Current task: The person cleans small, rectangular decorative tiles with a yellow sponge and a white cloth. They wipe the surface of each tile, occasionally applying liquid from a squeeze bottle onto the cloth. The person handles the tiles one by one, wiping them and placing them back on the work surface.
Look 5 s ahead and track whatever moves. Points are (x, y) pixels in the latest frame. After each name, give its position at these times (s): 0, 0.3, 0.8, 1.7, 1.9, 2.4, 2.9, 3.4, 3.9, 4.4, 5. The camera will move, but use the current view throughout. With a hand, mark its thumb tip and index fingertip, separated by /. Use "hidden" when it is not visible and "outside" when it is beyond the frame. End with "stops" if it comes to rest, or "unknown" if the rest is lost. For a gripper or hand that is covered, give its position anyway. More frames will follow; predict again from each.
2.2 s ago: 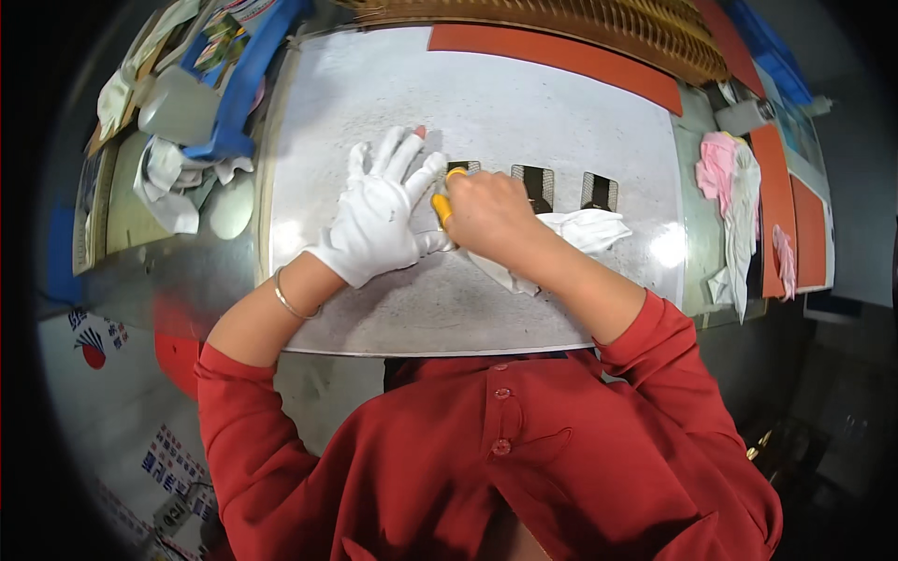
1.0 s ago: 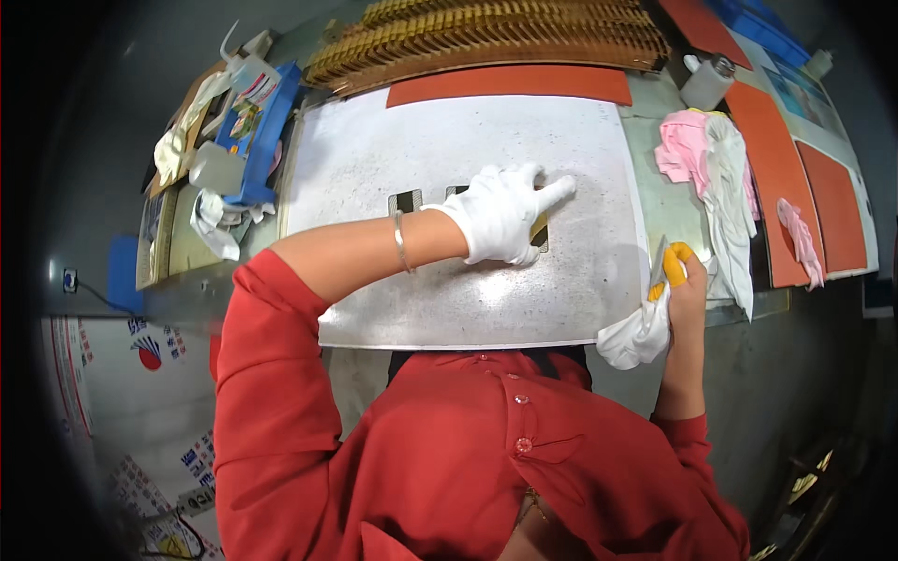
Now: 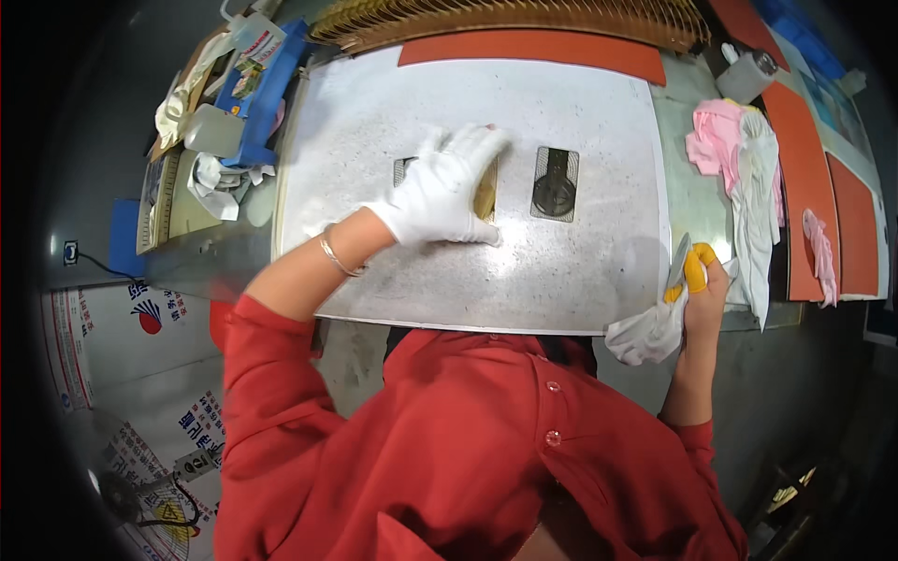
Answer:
white wiping cloth: (650, 332) (649, 333) (648, 332) (662, 332) (666, 331) (668, 332) (664, 333) (661, 329) (655, 299) (716, 270) (716, 270)
round grey disc pad: (679, 261) (681, 261) (679, 259) (692, 260) (698, 260) (700, 260) (696, 261) (683, 255) hidden hidden hidden
small pink cloth: (819, 255) (819, 255) (819, 255) (819, 255) (819, 255) (819, 255) (819, 255) (819, 255) (819, 255) (803, 235) (824, 262)
left hand: (490, 224)/(504, 136) (473, 230)/(499, 154) (471, 230)/(477, 142) (375, 233)/(375, 165) (356, 213)/(357, 149) (381, 176)/(409, 149) (404, 159)/(420, 136) (403, 162)/(421, 142) (390, 178)/(409, 144) (391, 159)/(407, 137) (397, 135)/(415, 138)
right hand: (688, 254)/(681, 251) (690, 255)/(683, 252) (688, 253)/(681, 252) (704, 256)/(696, 254) (710, 256)/(702, 250) (713, 256)/(707, 250) (710, 257)/(702, 250) (692, 249)/(691, 243) (662, 200)/(680, 198) (803, 213)/(816, 202) (820, 216)/(822, 208)

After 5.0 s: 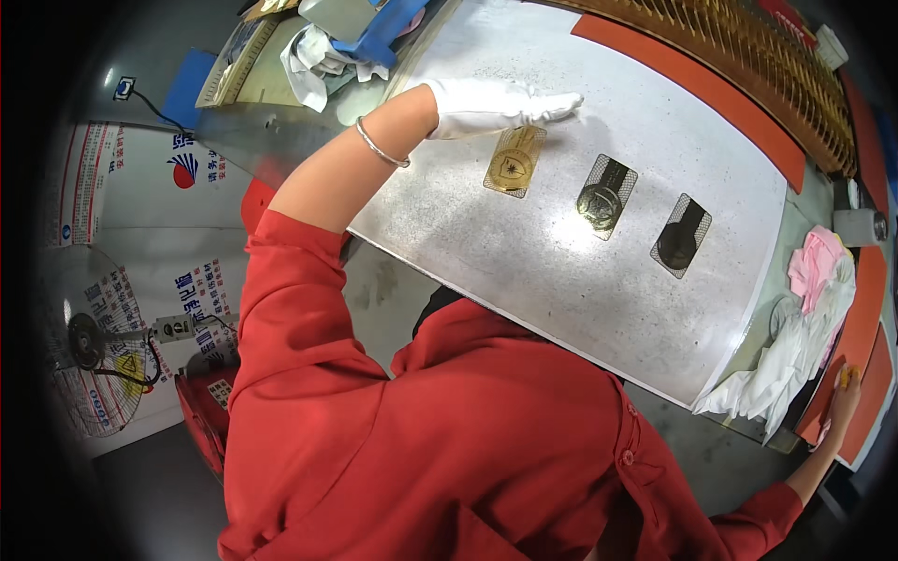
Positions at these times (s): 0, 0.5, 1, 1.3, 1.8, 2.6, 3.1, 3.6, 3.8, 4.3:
small pink cloth: (829, 414) (834, 420) (866, 401) hidden hidden (663, 169) (618, 180) (618, 209) (624, 210) (616, 207)
left hand: (574, 111)/(572, 116) (565, 79)/(564, 101) (551, 91)/(561, 108) (527, 66)/(550, 91) (545, 70)/(563, 97) (484, 181)/(506, 103) (497, 173)/(519, 110) (496, 171)/(522, 110) (499, 162)/(523, 115) (497, 151)/(523, 117)
right hand: (847, 374)/(852, 367) (851, 396)/(854, 386) unknown

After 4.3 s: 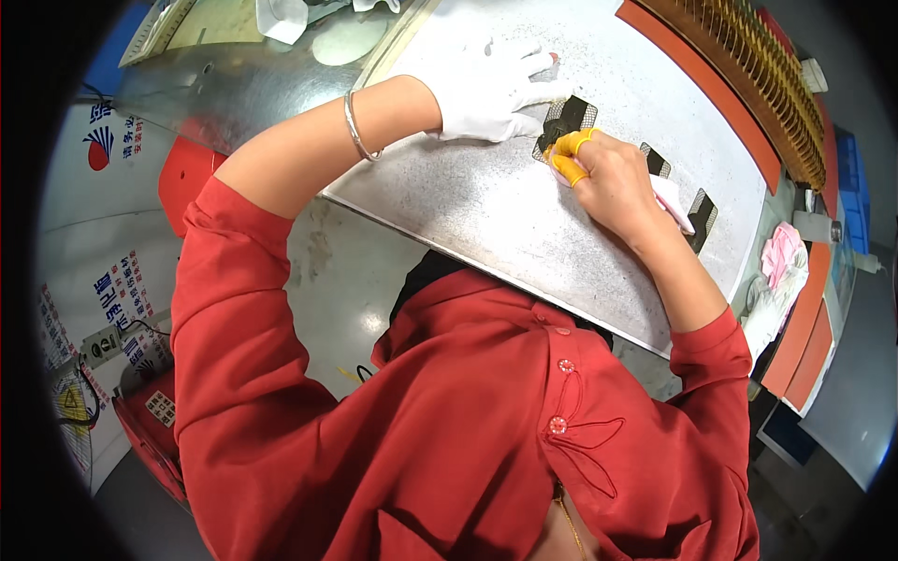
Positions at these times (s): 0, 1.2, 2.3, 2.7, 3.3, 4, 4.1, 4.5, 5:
white wiping cloth: (763, 323) (763, 323) (763, 323) (763, 323) (763, 323) (763, 323) (763, 323) (763, 323) (748, 352)
small pink cloth: (669, 201) (688, 352) (688, 348) (692, 348) (690, 348) (692, 349) (694, 361) (774, 370) (790, 356)
left hand: (532, 119)/(564, 87) (731, 205)/(694, 149) (756, 207)/(717, 164) (767, 252)/(734, 199) (765, 250)/(737, 199) (774, 244)/(758, 212) (778, 242)/(752, 209) (754, 235)/(733, 171) (704, 229)/(700, 155)
right hand: (566, 162)/(566, 153) (697, 318)/(701, 309) (690, 316)/(692, 309) (694, 316)/(695, 309) (691, 315)/(694, 308) (693, 317)/(694, 312) (703, 332)/(704, 327) (800, 334)/(803, 334) (751, 290)/(767, 284)

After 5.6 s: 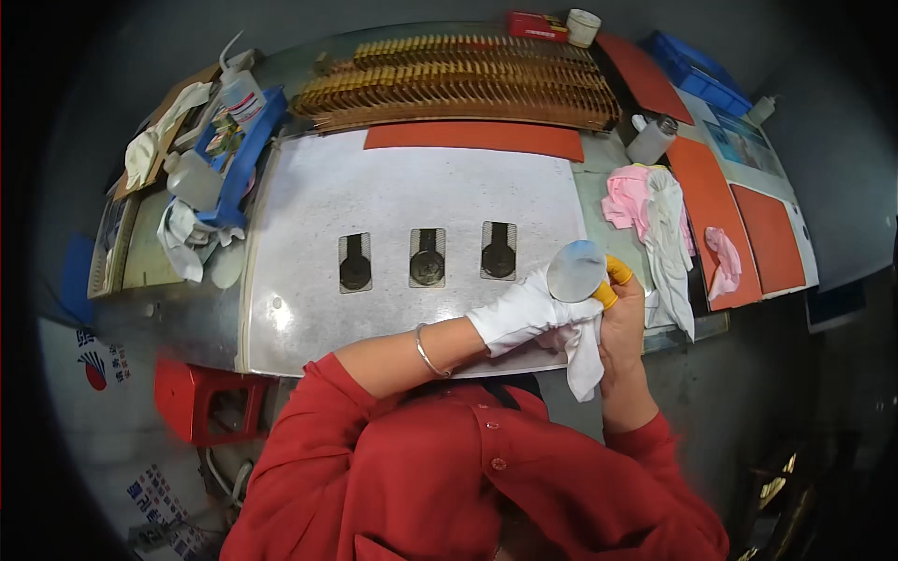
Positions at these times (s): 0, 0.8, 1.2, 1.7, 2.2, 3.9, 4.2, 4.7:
white wiping cloth: (581, 351) (330, 373) (288, 308) (203, 289) (219, 146) (671, 296) (660, 306) (664, 310)
round grey disc pad: (575, 271) (381, 258) (308, 189) (253, 132) (222, 97) hidden hidden hidden
left hand: (588, 308)/(587, 269) (419, 318)/(426, 325) (292, 333)/(251, 258) (185, 230)/(228, 215) (219, 176)/(187, 169) (655, 213)/(672, 206) (648, 225)/(660, 224) (616, 182)/(624, 149)
right hand: (586, 276)/(588, 256) (372, 285)/(356, 261) (271, 300)/(279, 317) (216, 247)/(209, 233) (225, 81)/(217, 81) (665, 239)/(673, 234) (660, 262)/(664, 258) (677, 272)/(683, 265)

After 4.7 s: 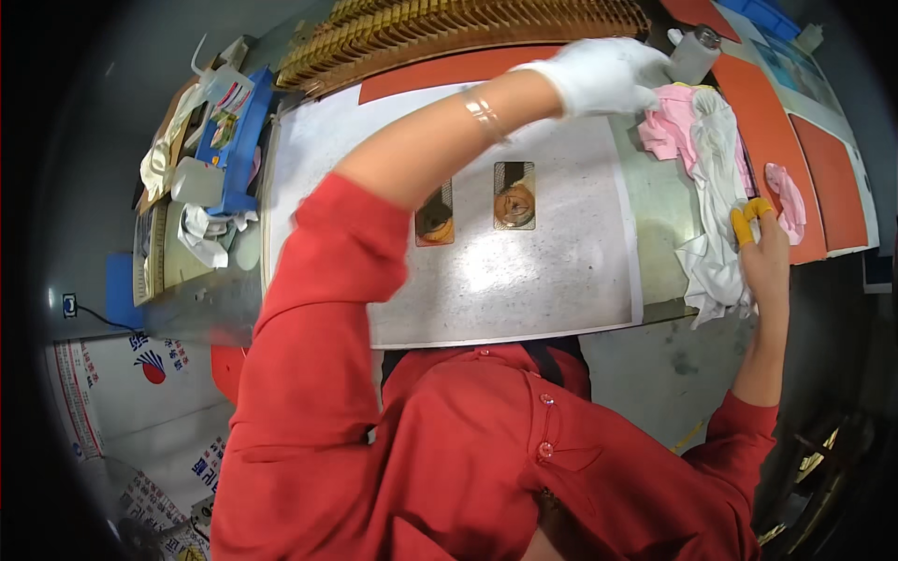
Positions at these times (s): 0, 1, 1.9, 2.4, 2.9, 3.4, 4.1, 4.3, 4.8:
white wiping cloth: (714, 273) (566, 275) (547, 308) (507, 252) (500, 307) (450, 276) (431, 305) (437, 319) (609, 324)
left hand: (653, 105)/(659, 66) (509, 225)/(502, 156) (437, 242)/(424, 154) (434, 238)/(416, 167) (431, 249)/(425, 170) (368, 259)/(344, 187) (368, 265)/(352, 193) (358, 278)/(352, 190) (377, 253)/(360, 180)
right hand: (734, 221)/(741, 212) (525, 193)/(540, 187) (494, 229)/(517, 213) (447, 182)/(464, 173) (450, 240)/(466, 234) (389, 213)/(405, 200) (370, 243)/(384, 239) (376, 269)/(391, 261) (612, 247)/(619, 252)

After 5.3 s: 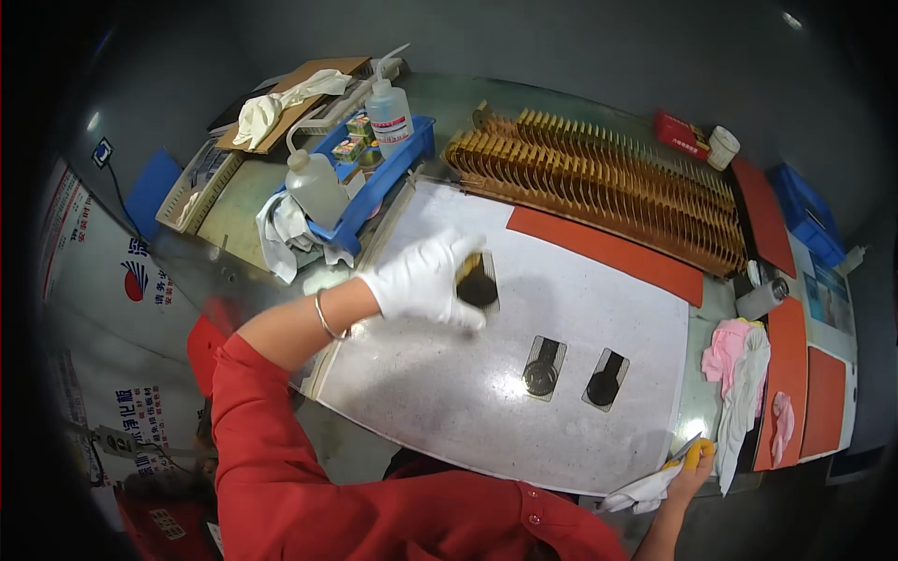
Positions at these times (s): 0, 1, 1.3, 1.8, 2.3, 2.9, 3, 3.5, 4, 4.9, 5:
gold rectangular decorative tile: (543, 367) (543, 367) (545, 368) (536, 376) (488, 111) (486, 127) (482, 122) hidden hidden hidden hidden
gold rectangular decorative tile: (606, 380) (606, 380) (606, 380) (606, 380) (606, 380) (606, 380) (606, 380) (610, 380) (607, 385) (495, 131) (484, 121)
left hand: (474, 308)/(478, 232) (496, 111)/(517, 73) (523, 406)/(553, 332) (527, 400)/(545, 345) (485, 122)/(498, 74) (487, 130)/(518, 99) (492, 115)/(517, 87) (588, 405)/(626, 353) (600, 401)/(613, 339) (502, 146)/(519, 108) (497, 133)/(516, 93)

